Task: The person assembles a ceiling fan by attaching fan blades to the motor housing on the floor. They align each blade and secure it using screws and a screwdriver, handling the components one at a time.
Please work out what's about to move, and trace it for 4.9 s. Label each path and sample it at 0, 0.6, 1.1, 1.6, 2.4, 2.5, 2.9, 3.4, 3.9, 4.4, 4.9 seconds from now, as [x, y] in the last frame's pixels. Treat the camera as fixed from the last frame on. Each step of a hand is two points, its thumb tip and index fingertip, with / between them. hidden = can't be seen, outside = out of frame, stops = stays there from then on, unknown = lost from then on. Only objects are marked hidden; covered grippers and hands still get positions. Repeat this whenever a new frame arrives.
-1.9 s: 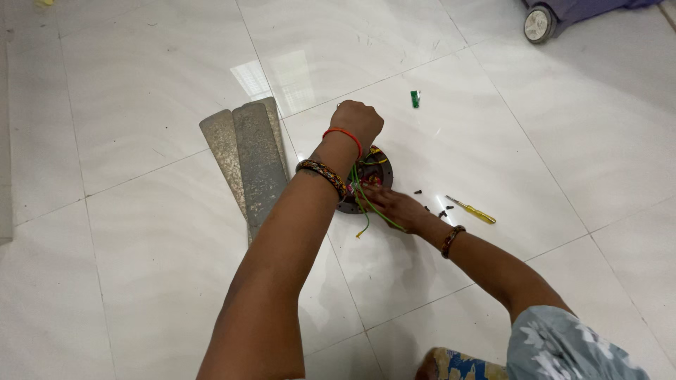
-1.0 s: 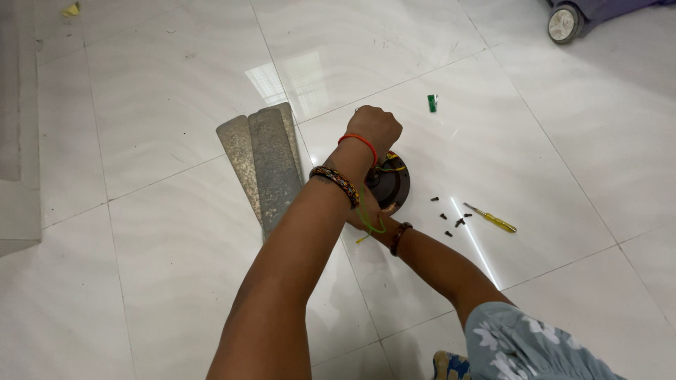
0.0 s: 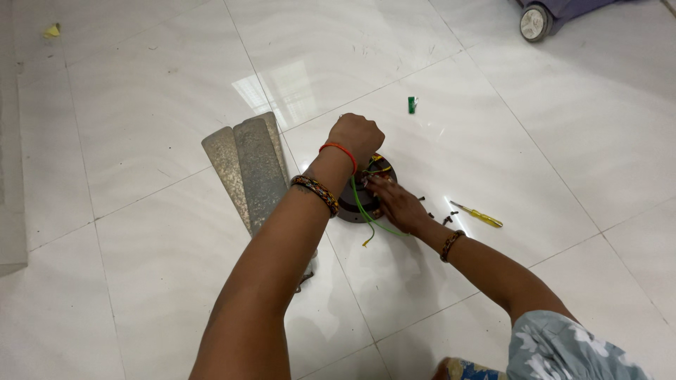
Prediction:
pink floral cloth: [380, 185] [386, 192] [391, 197] hidden hidden hidden [369, 208] [366, 201] [374, 200] [367, 199] [359, 191]
right hand: [380, 202]/[368, 183] [363, 176]/[360, 174] [398, 211]/[391, 187] [380, 232]/[367, 215] [310, 195]/[309, 178] [314, 199]/[313, 180] [364, 241]/[348, 221] [325, 227]/[325, 199] [342, 223]/[332, 207] [327, 227]/[318, 205] [302, 192]/[305, 167]

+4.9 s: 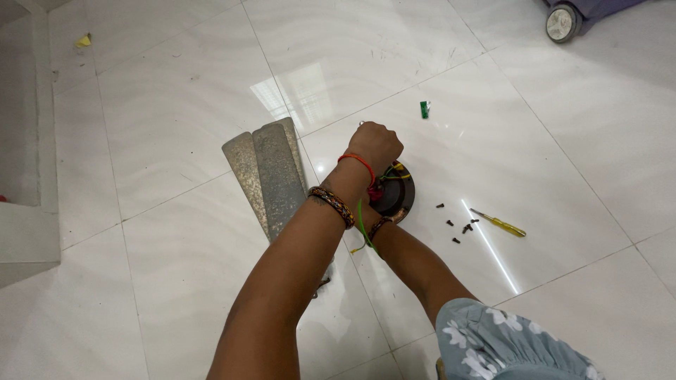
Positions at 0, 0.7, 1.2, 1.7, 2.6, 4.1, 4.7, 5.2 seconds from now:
dark brown fan motor housing with rod and wires: [390, 191] [379, 201] [376, 196] [377, 199] [372, 184] [385, 181] [365, 182] [369, 184]
pink floral cloth: [375, 194] [410, 191] [402, 168] [390, 177] [353, 181] [337, 196] [416, 183] [393, 190]
right hand: [318, 196]/[321, 171] [396, 214]/[384, 192] [382, 182]/[375, 172] [385, 183]/[390, 168] [347, 215]/[350, 186] [325, 190]/[335, 159] [406, 226]/[384, 222] [361, 213]/[356, 206]

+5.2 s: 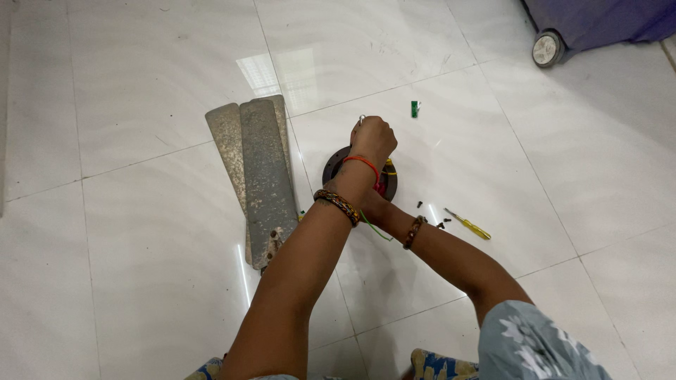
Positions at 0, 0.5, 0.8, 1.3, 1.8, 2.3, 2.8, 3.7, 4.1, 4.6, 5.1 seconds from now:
dark brown fan motor housing with rod and wires: [359, 177] [359, 178] [372, 181] [363, 178] [364, 191] [366, 193] [374, 181] [372, 186] [369, 183] [361, 192] [362, 190]
pink floral cloth: [378, 188] [335, 184] [336, 156] [321, 182] [390, 163] [387, 158] [379, 194] [337, 155] [364, 204] [367, 182] [374, 183]
right hand: [344, 206]/[340, 199] [361, 228]/[355, 215] [323, 188]/[324, 172] [346, 225]/[342, 202] [376, 183]/[370, 174] [374, 181]/[377, 165] [378, 226]/[372, 200] [313, 192]/[313, 171] [373, 238]/[359, 217] [368, 188]/[362, 175] [369, 196]/[372, 178]

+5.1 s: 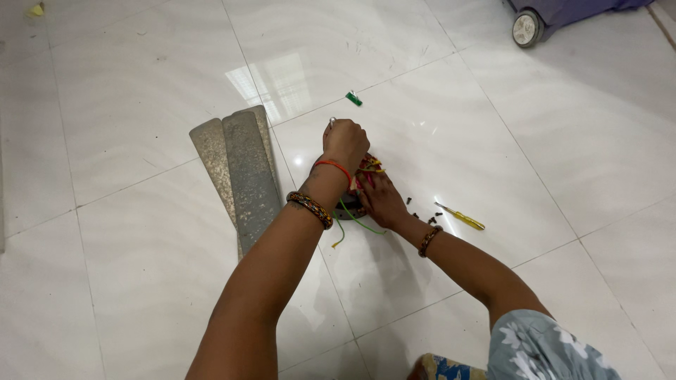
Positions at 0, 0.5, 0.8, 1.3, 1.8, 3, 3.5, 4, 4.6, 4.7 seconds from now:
pink floral cloth: [364, 182] [327, 183] [306, 184] [335, 186] [368, 188] [365, 196] [358, 205] [350, 214] [316, 172] [314, 170]
left hand: [338, 154]/[332, 156] [341, 149]/[337, 155] [341, 151]/[337, 157] [339, 150]/[334, 157] [340, 148]/[336, 154] [327, 165]/[323, 160] [331, 165]/[326, 159] [328, 157]/[323, 154] [330, 163]/[326, 156] [335, 160]/[327, 155]
right hand: [361, 195]/[361, 176] [348, 243]/[338, 226] [309, 196]/[304, 180] [319, 215]/[308, 205] [372, 200]/[364, 180] [376, 184]/[375, 196] [351, 158]/[354, 162] [365, 193]/[353, 199] [325, 222]/[320, 207] [317, 210]/[313, 196]

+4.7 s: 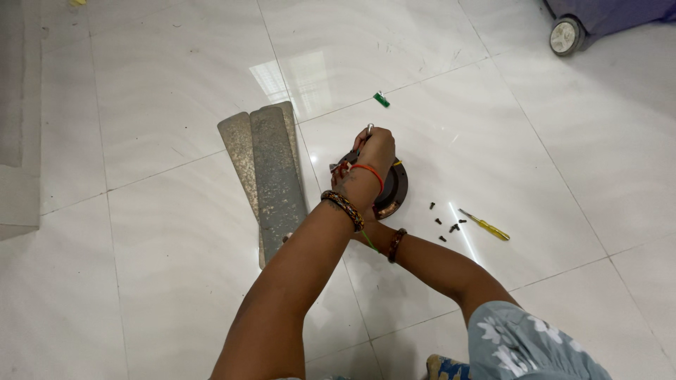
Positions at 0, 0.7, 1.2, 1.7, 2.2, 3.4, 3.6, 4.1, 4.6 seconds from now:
dark brown fan motor housing with rod and wires: [379, 187] [379, 187] [377, 186] [382, 188] [378, 187] [370, 191] [367, 191] [378, 195] [383, 206]
pink floral cloth: [340, 171] [369, 192] [391, 209] hidden hidden [404, 167] [398, 163] [398, 171] [347, 177]
left hand: [364, 163]/[358, 158] [360, 162]/[356, 157] [364, 158]/[354, 155] [369, 159]/[360, 157] [364, 160]/[356, 156] [346, 173]/[335, 177] [323, 186]/[318, 191] [340, 201]/[331, 207] [333, 211]/[331, 218]
right hand: [340, 211]/[337, 197] [335, 208]/[330, 198] [394, 236]/[376, 235] [323, 181]/[336, 166] [338, 217]/[334, 199] [366, 160]/[364, 149] [359, 159]/[359, 149] [391, 151]/[381, 159] [343, 169]/[350, 169]

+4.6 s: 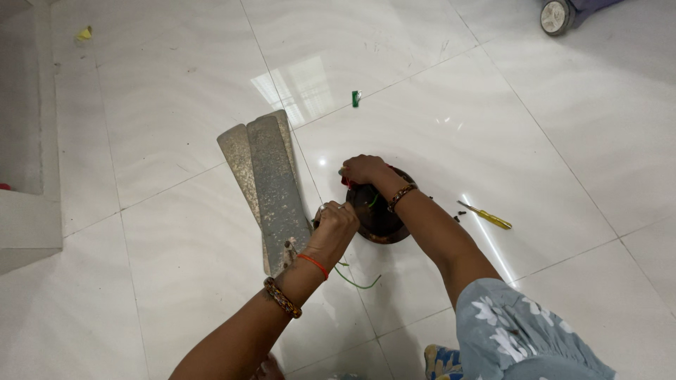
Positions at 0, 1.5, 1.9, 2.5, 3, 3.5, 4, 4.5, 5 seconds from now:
dark brown fan motor housing with rod and wires: [380, 206] [351, 179] [345, 176] [346, 181] [349, 173] [353, 174] [351, 177] [358, 181] [371, 171]
pink floral cloth: [348, 179] [373, 164] [373, 183] [367, 168] [350, 192] [364, 200] [417, 161] [412, 167] [407, 172]
left hand: [332, 214]/[329, 221] [327, 185]/[322, 194] [327, 179]/[321, 187] [331, 161]/[324, 163] [332, 154]/[327, 156] [332, 149]/[323, 156] [330, 152]/[324, 156] [351, 160]/[347, 155] [320, 155]/[335, 138]
right hand: [343, 172]/[350, 172] [366, 147]/[367, 158] [374, 183]/[378, 190] [367, 183]/[374, 158] [333, 212]/[320, 200] [353, 219]/[332, 211] [424, 188]/[418, 185] [395, 194]/[387, 188] [412, 207]/[393, 199]

